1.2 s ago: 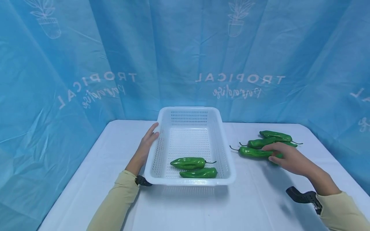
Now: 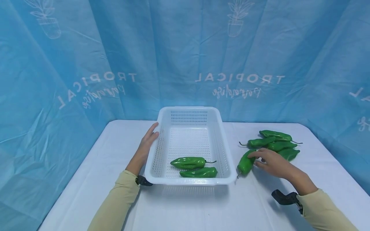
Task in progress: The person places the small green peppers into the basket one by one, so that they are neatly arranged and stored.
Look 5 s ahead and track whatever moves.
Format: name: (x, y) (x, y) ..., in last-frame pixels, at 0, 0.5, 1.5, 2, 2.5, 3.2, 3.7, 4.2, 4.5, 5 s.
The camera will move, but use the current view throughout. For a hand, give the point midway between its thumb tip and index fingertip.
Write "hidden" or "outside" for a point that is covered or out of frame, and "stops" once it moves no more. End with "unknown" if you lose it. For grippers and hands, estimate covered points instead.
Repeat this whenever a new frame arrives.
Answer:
right hand: (252, 162) (249, 163) (239, 164) (239, 166) (244, 164) (247, 167) (246, 167) (244, 165) (242, 163) (240, 162)

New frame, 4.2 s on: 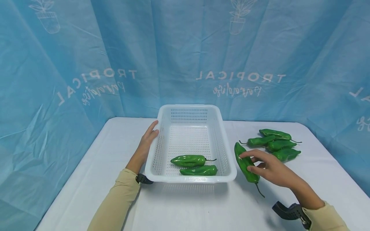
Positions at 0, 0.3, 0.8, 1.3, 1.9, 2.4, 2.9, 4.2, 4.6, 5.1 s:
green pepper: (246, 164) (244, 162) (243, 159) (235, 156) (223, 153) (208, 151) (190, 148) (185, 146) (186, 148) (185, 149)
right hand: (244, 163) (242, 161) (240, 160) (231, 157) (220, 156) (205, 154) (189, 154) (185, 147) stops

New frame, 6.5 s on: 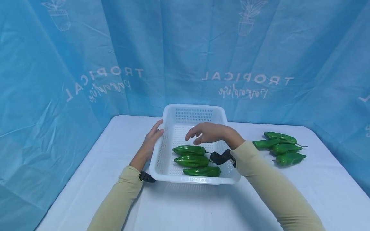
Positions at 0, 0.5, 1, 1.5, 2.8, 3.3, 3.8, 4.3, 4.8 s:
green pepper: (290, 159) (290, 159) (290, 159) (290, 159) (286, 160) (288, 163) (290, 167) (292, 170) (292, 171)
right hand: (190, 143) (232, 152) (271, 156) (276, 155) (285, 159) unknown

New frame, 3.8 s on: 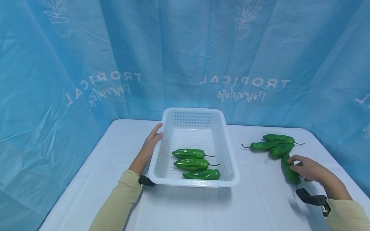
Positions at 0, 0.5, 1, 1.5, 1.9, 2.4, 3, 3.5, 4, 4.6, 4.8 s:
green pepper: (288, 168) (290, 172) (290, 173) (289, 173) (290, 173) (283, 165) (279, 155) (265, 146) (250, 143) (227, 137) (220, 136)

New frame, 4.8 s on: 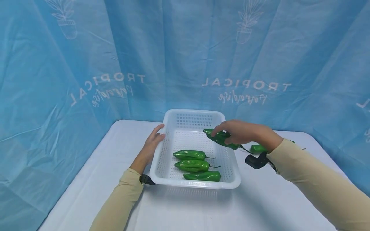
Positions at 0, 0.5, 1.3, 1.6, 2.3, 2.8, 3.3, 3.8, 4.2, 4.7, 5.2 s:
green pepper: (221, 138) (208, 137) (195, 139) (194, 139) (193, 144) stops
right hand: (219, 140) (206, 137) (193, 138) (192, 139) (192, 144) (192, 146) (192, 147) (191, 145) (196, 144) (204, 139) (233, 139)

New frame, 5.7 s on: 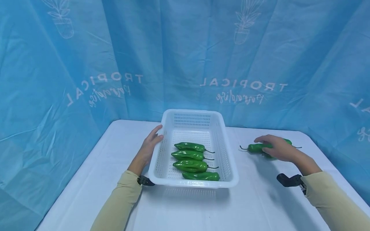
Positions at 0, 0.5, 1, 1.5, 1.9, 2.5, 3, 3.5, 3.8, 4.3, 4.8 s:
green pepper: (268, 155) (268, 155) (274, 154) (276, 155) (282, 160) (282, 163) (282, 165) (283, 166) (283, 166) (284, 169) (277, 165)
right hand: (258, 146) (274, 149) (277, 151) (279, 153) (283, 159) (282, 160) (280, 161) (280, 162) (281, 162) (282, 165) (276, 162)

